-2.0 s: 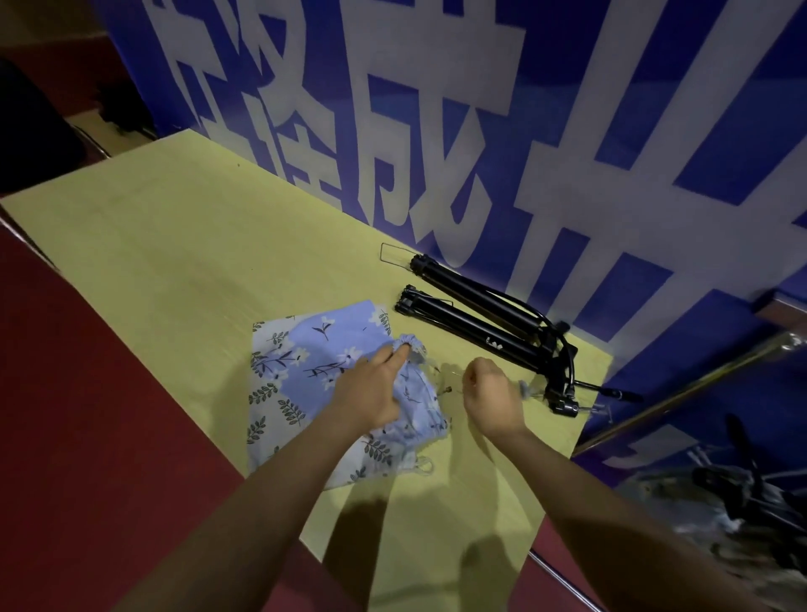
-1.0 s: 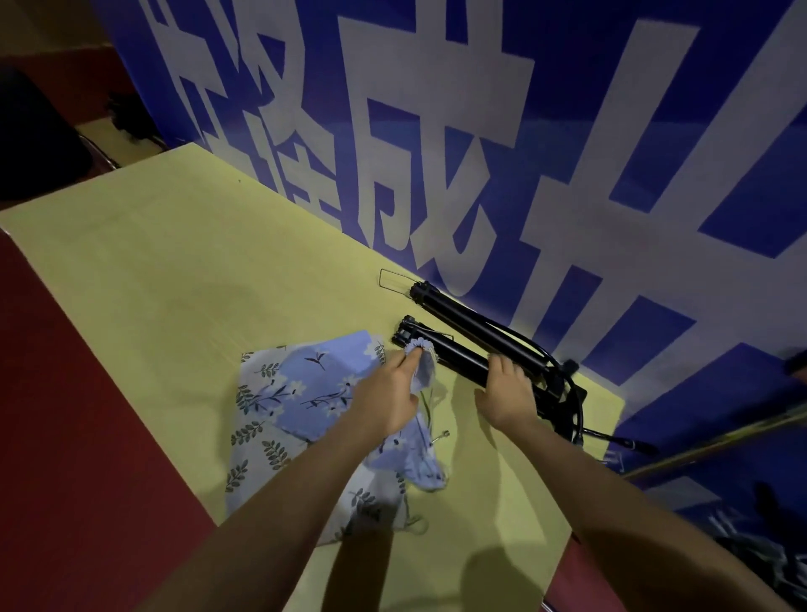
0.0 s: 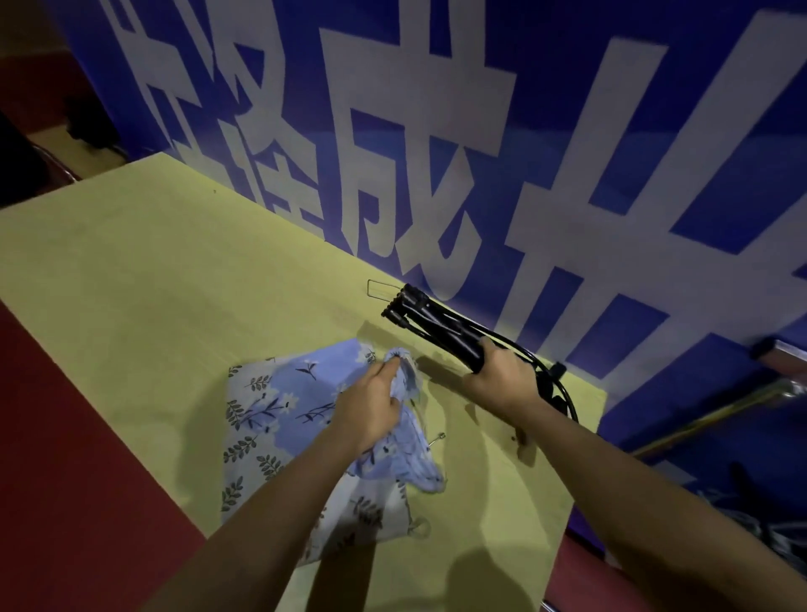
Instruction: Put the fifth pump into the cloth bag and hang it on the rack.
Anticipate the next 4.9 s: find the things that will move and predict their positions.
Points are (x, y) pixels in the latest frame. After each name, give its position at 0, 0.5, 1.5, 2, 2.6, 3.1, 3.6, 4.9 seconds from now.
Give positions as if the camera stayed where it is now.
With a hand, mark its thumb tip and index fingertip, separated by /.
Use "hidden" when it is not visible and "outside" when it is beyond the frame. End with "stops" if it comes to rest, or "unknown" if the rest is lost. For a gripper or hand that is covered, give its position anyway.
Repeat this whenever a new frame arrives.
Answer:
blue floral drawstring bag: (328, 401) (319, 402) (324, 419) (332, 419) (355, 427) (359, 426) (366, 429) (349, 428)
black hand pump with white logo: (469, 351) (482, 383) (439, 461) (459, 472) (474, 492) (486, 492) (490, 496) (470, 459)
left hand: (392, 393)/(395, 352) (365, 416)/(373, 350) (413, 455)/(417, 425) (437, 472)/(430, 431) (469, 501)/(469, 450) (480, 505)/(469, 458) (481, 503)/(473, 457) (463, 463)/(452, 428)
right hand: (456, 371)/(475, 347) (473, 407)/(481, 373) (431, 466)/(437, 431) (541, 465)/(563, 460) (526, 460)/(535, 451) (572, 533)/(593, 515) (595, 517)/(612, 518) (567, 459)/(549, 462)

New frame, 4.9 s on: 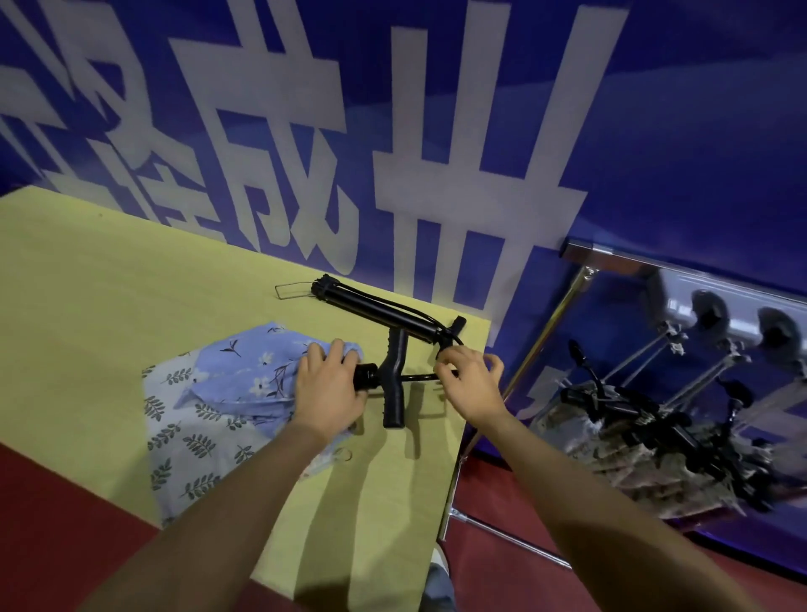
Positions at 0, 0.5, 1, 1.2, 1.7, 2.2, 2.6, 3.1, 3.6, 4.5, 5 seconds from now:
blue floral drawstring bag: (258, 376) (232, 378) (263, 383) (246, 378) (234, 357) (234, 339) (245, 335) (288, 348) (311, 364) (418, 396) (635, 527)
black hand pump with white logo: (366, 376) (323, 354) (278, 325) (253, 289) (227, 261) (227, 260) (230, 253) (238, 237) (250, 233) (316, 226) (592, 449)
left hand: (364, 384)/(352, 360) (287, 371)/(297, 326) (244, 302)/(273, 289) (275, 296)/(272, 277) (233, 263)/(225, 258) (230, 246)/(223, 242) (232, 263)/(198, 243) (213, 269)/(204, 235) (275, 241)/(245, 201) (398, 240)/(390, 253) (707, 351)/(580, 336)
right hand: (441, 358)/(434, 368) (396, 337)/(404, 342) (319, 289)/(337, 294) (278, 261)/(301, 266) (289, 260)/(297, 251) (275, 266)/(279, 285) (265, 165)/(265, 182) (289, 36)/(277, 67) (243, 38)/(229, 73) outside/(457, 20) outside

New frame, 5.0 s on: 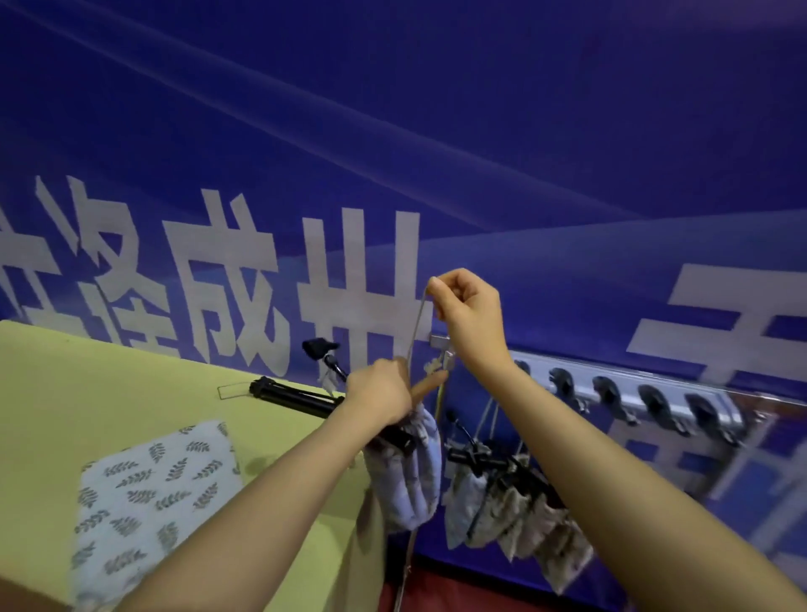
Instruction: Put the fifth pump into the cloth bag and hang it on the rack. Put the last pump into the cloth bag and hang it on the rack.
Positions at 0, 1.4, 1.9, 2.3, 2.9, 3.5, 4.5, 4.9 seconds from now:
blue floral drawstring bag: (406, 473) outside (681, 488) (651, 512) (651, 512) hidden hidden hidden
white leaf-print drawstring bag: (151, 505) (151, 505) (151, 505) (151, 505) (151, 505) (151, 505) (168, 468) (170, 453)
black hand pump with white logo: (393, 438) (691, 591) (675, 508) (655, 512) (655, 512) hidden hidden hidden
left hand: (444, 371)/(396, 377) (690, 479)/(695, 494) (666, 428)/(673, 440) (661, 440)/(663, 448) (521, 435)/(525, 440) (311, 444)/(315, 446) (242, 496)/(235, 496) (205, 446)/(216, 428)
right hand: (432, 278)/(429, 296) (717, 473)/(730, 484) (697, 428)/(693, 434) (692, 444)/(699, 455) (551, 442)/(556, 452) (352, 442)/(349, 448) (254, 474)/(254, 477) (295, 458)/(276, 447)

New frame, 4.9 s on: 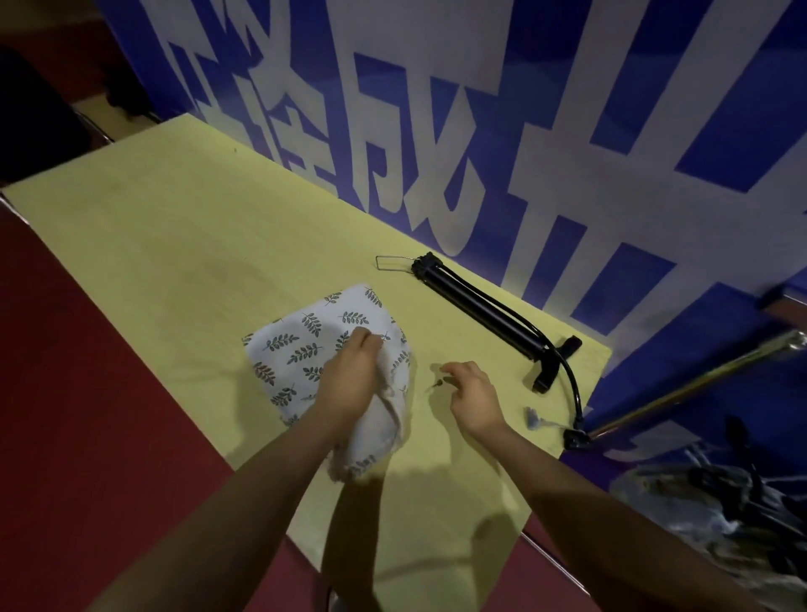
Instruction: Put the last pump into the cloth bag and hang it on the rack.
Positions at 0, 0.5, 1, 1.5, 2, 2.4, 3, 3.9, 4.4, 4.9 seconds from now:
white leaf-print drawstring bag: (322, 366) (327, 360) (338, 337) (360, 334) (378, 334) (377, 339) (375, 338) (370, 345) (359, 344) (364, 339)
black hand pump: (484, 309) (484, 309) (484, 309) (484, 309) (484, 310) (475, 314) (512, 308) (487, 336) (452, 343) (465, 323)
left hand: (361, 362)/(374, 338) (374, 353)/(381, 363) (384, 335)/(426, 284) (401, 298)/(417, 244) (404, 285)/(426, 251) (408, 291)/(426, 265) (400, 280)/(402, 232) (383, 280)/(397, 284) (375, 250)/(386, 249) (390, 262)/(402, 252)
right hand: (462, 396)/(439, 369) (446, 384)/(443, 384) (419, 330)/(421, 333) (448, 298)/(447, 292) (471, 316)/(486, 296) (467, 322)/(484, 305) (498, 330)/(518, 300) (464, 346)/(486, 321) (438, 355)/(453, 340) (444, 332)/(462, 310)

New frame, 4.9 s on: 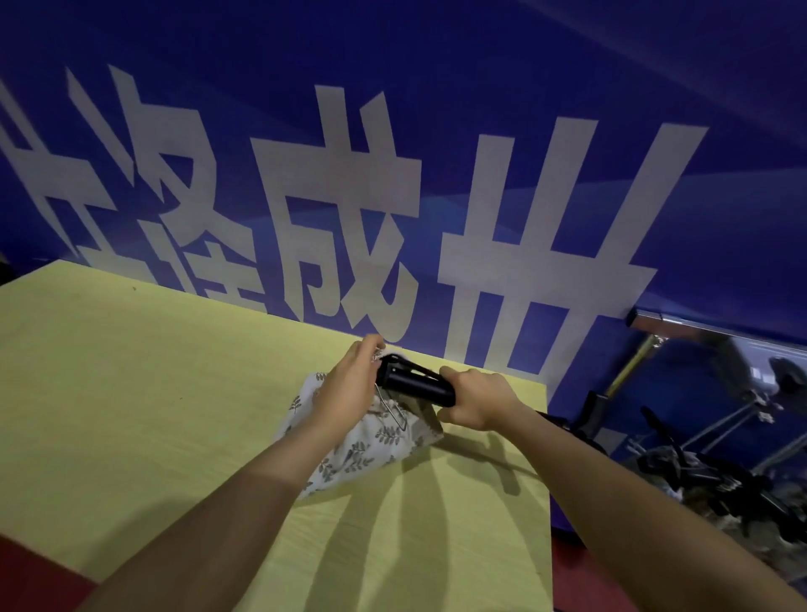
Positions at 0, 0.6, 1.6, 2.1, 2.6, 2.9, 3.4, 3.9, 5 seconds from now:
white leaf-print drawstring bag: (359, 439) (350, 427) (358, 441) (361, 435) (376, 428) (404, 427) (398, 433) (382, 444) (405, 369)
black hand pump: (448, 394) (439, 381) (436, 300) (393, 272) (406, 271) (419, 281) (423, 331) (400, 350) (394, 302)
left hand: (376, 359)/(383, 347) (355, 396)/(372, 332) (407, 341)/(386, 337) (389, 330)/(375, 327) (395, 331)/(378, 335) (407, 340)/(394, 340) (386, 384)/(391, 331) (381, 317)/(379, 268) (393, 300)/(390, 277)
right hand: (434, 407)/(440, 384) (440, 388)/(433, 368) (438, 353)/(438, 342) (402, 352)/(406, 351) (429, 322)/(423, 329) (436, 300)/(428, 279) (424, 318)/(431, 317) (389, 357)/(406, 366) (479, 213)/(467, 244)

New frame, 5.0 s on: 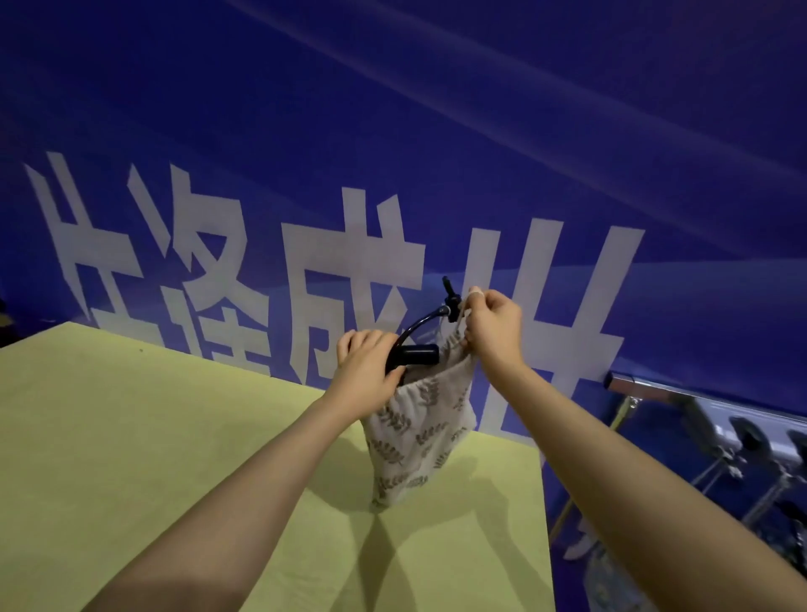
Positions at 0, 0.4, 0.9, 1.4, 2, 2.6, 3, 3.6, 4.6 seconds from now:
white leaf-print drawstring bag: (416, 419) (416, 435) (457, 453) (471, 470) (513, 512) outside outside outside outside
black hand pump: (406, 360) (401, 365) (356, 388) (402, 374) (459, 474) outside outside outside outside
left hand: (405, 358)/(402, 338) (407, 355)/(380, 345) (445, 334)/(443, 326) (475, 354)/(461, 358) (540, 410)/(476, 404) outside/(802, 563) outside outside outside
right hand: (476, 288)/(468, 312) (454, 292)/(443, 304) (425, 274)/(427, 286) (499, 252)/(498, 273) (578, 281)/(582, 301) outside outside outside outside

